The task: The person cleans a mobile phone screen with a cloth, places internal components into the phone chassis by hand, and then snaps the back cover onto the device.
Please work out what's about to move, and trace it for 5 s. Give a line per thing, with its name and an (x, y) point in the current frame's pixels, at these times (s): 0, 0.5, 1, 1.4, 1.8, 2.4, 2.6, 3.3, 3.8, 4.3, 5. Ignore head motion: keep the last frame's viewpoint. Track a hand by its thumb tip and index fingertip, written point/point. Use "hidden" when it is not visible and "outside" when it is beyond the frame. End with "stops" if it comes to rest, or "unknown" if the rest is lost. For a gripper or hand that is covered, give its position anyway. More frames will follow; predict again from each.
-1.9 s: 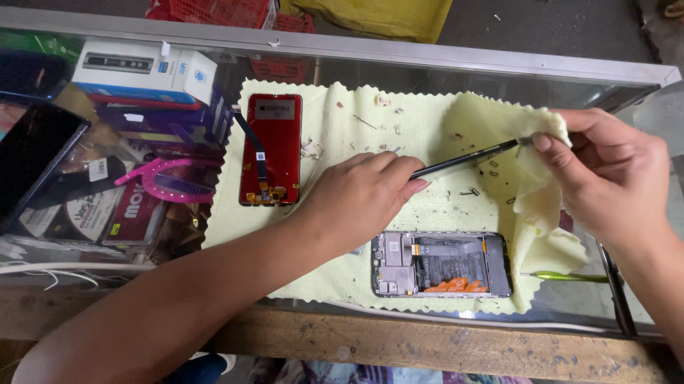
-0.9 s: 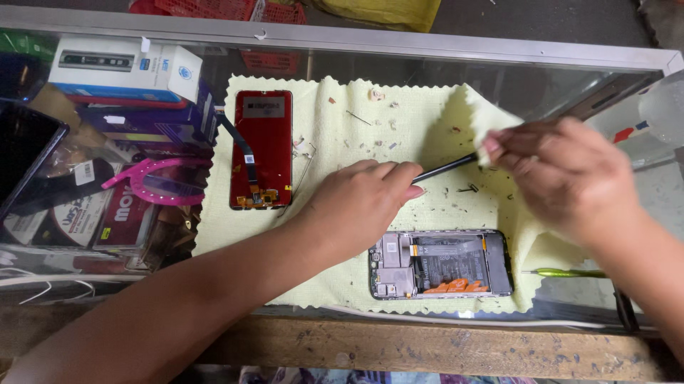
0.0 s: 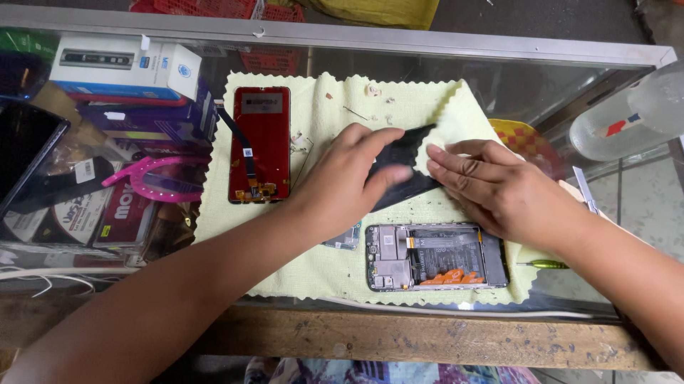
black phone back cover: (404, 162) (387, 174) (404, 170) (397, 170) (402, 169) (422, 165) (423, 170) (438, 104) (421, 111) (403, 152) (411, 152)
pale yellow cloth: (401, 213) (410, 213) (411, 210) (410, 212) (410, 212) (415, 208) (423, 213) (423, 213) (402, 200) (420, 196) (417, 199)
left hand: (407, 175)/(398, 133) (397, 216)/(380, 121) (397, 217)/(377, 123) (398, 213)/(381, 121) (397, 212)/(383, 122) (401, 205)/(392, 132) (413, 215)/(412, 118) (447, 190)/(392, 96) (424, 143)/(416, 137) (409, 135)/(397, 101) (403, 191)/(405, 112)
right hand: (459, 197)/(440, 167) (454, 216)/(424, 181) (451, 193)/(420, 144) (469, 218)/(444, 198) (473, 201)/(453, 185) (508, 165)/(517, 140) (468, 201)/(454, 157) (475, 175)/(479, 121) (506, 155)/(494, 125) (514, 164)/(493, 135) (517, 125)/(514, 102)

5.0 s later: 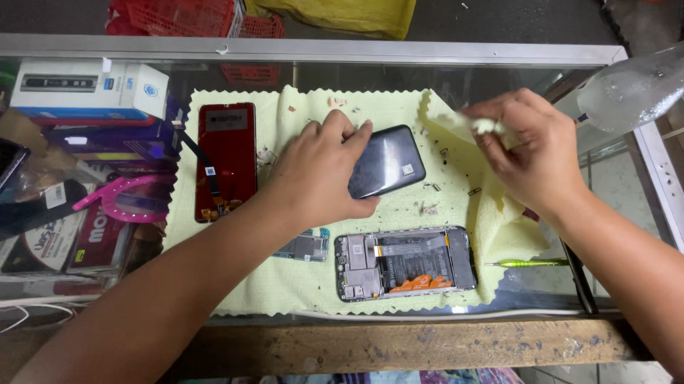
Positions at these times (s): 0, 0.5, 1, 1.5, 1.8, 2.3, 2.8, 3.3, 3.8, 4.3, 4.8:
pale yellow cloth: (385, 209) (368, 221) (362, 223) (359, 225) (360, 225) (357, 224) (360, 225) (353, 226) (347, 227) stops
left hand: (370, 202)/(366, 124) (373, 212)/(373, 144) stops
right hand: (474, 131)/(468, 110) (432, 206)/(406, 185) (419, 204)/(401, 179) (457, 177)/(443, 167) (439, 207)/(415, 189) (444, 203)/(410, 187) (428, 179)/(414, 160) (431, 184)/(405, 164) (394, 193)/(380, 171) (412, 201)/(391, 179) (441, 222)/(406, 205)

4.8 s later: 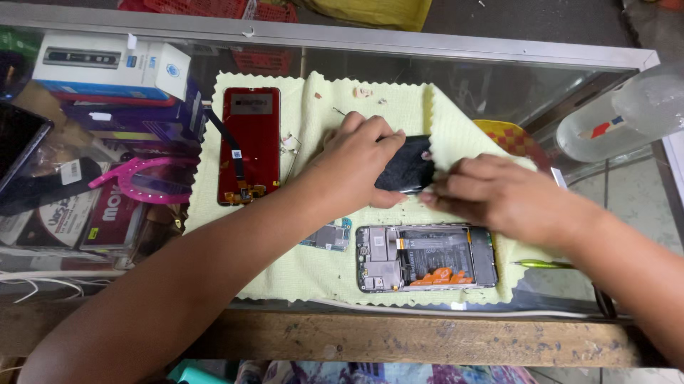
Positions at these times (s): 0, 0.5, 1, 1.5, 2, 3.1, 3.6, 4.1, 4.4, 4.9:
black phone back cover: (400, 165) (413, 128) (409, 145) (423, 163) (449, 165) (477, 162) (492, 170) (480, 180) stops
pale yellow cloth: (374, 215) (384, 197) (386, 202) (404, 208) (404, 208) (373, 188) stops
small phone circuit board: (328, 236) (328, 236) (328, 236) (328, 236) (328, 236) hidden (328, 231) (339, 222) (364, 221) (382, 258)
left hand: (397, 206)/(399, 139) (419, 155)/(411, 106) (406, 113)/(411, 157) (424, 127)/(428, 168) (442, 158)/(433, 171) (449, 198)/(427, 137) (320, 245)/(310, 225) (337, 232)/(321, 207) (358, 227)/(370, 178) (382, 267)/(377, 229)
right hand: (468, 219)/(434, 200) (541, 143)/(534, 117) (544, 156)/(538, 116) (523, 128)/(532, 122) (502, 165)/(506, 155) (524, 156)/(508, 115) (522, 170)/(522, 141) (520, 184)/(529, 147) (482, 224)/(472, 195) (456, 262)/(435, 228)

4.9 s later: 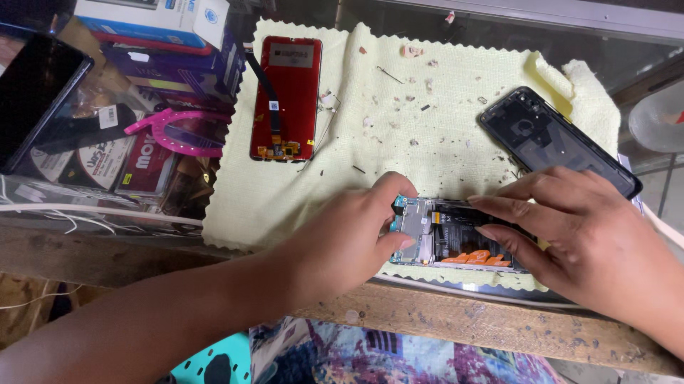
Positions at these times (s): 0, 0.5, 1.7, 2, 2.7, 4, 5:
left hand: (411, 238)/(408, 197) (420, 252)/(412, 204) (411, 275)/(409, 195) (412, 275)/(416, 195) (412, 277)/(415, 197) (413, 272)/(422, 192) (413, 274)/(423, 195)
right hand: (494, 239)/(476, 201) (490, 240)/(472, 201) (496, 258)/(465, 235) (475, 266)/(451, 240) (472, 263)/(449, 235) (470, 263)/(444, 238) (469, 267)/(443, 236)

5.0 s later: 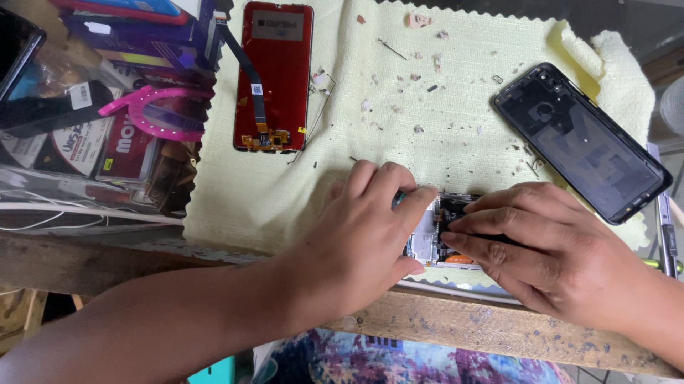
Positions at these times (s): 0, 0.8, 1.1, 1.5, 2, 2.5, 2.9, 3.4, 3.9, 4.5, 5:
left hand: (416, 277)/(430, 191) (415, 283)/(424, 199) (416, 275)/(424, 197) (421, 276)/(435, 208) (424, 274)/(430, 217) (427, 280)/(426, 224) (425, 282)/(425, 226) (426, 280)/(425, 225) (428, 276)/(424, 232) (419, 261)/(417, 239) (427, 275)/(419, 238)
right hand: (478, 272)/(450, 239) (465, 288)/(434, 256) (465, 289)/(435, 262) (474, 253)/(449, 230) (484, 280)/(448, 247) (470, 272)/(440, 243) (480, 279)/(445, 237) (468, 271)/(442, 243) (474, 276)/(449, 245) (468, 284)/(460, 251) (471, 283)/(450, 243)

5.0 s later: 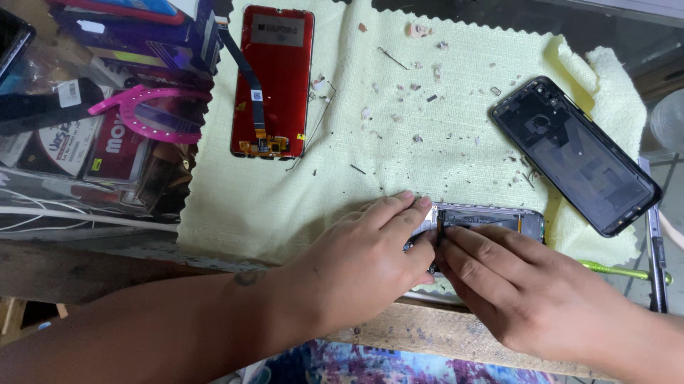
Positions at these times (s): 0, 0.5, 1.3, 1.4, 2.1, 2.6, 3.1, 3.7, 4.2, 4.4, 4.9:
small phone circuit board: (424, 227) (423, 232) (425, 236) (425, 236) (423, 238) stops
left hand: (426, 281)/(418, 244) (426, 276)/(422, 249) (424, 273)/(416, 257) (422, 273)/(417, 256) (413, 272)/(409, 256) (415, 268)/(410, 255) (422, 267)/(414, 256) (423, 271)/(413, 259) (417, 271)/(412, 258) (417, 271)/(415, 259) (418, 275)/(419, 258)
right hand: (469, 290)/(448, 250) (476, 285)/(453, 245) (490, 287)/(443, 252) (484, 280)/(445, 245) (454, 246)/(453, 222) (468, 241)/(447, 224) (472, 262)/(442, 246) (475, 267)/(440, 245) (470, 274)/(439, 246) stops

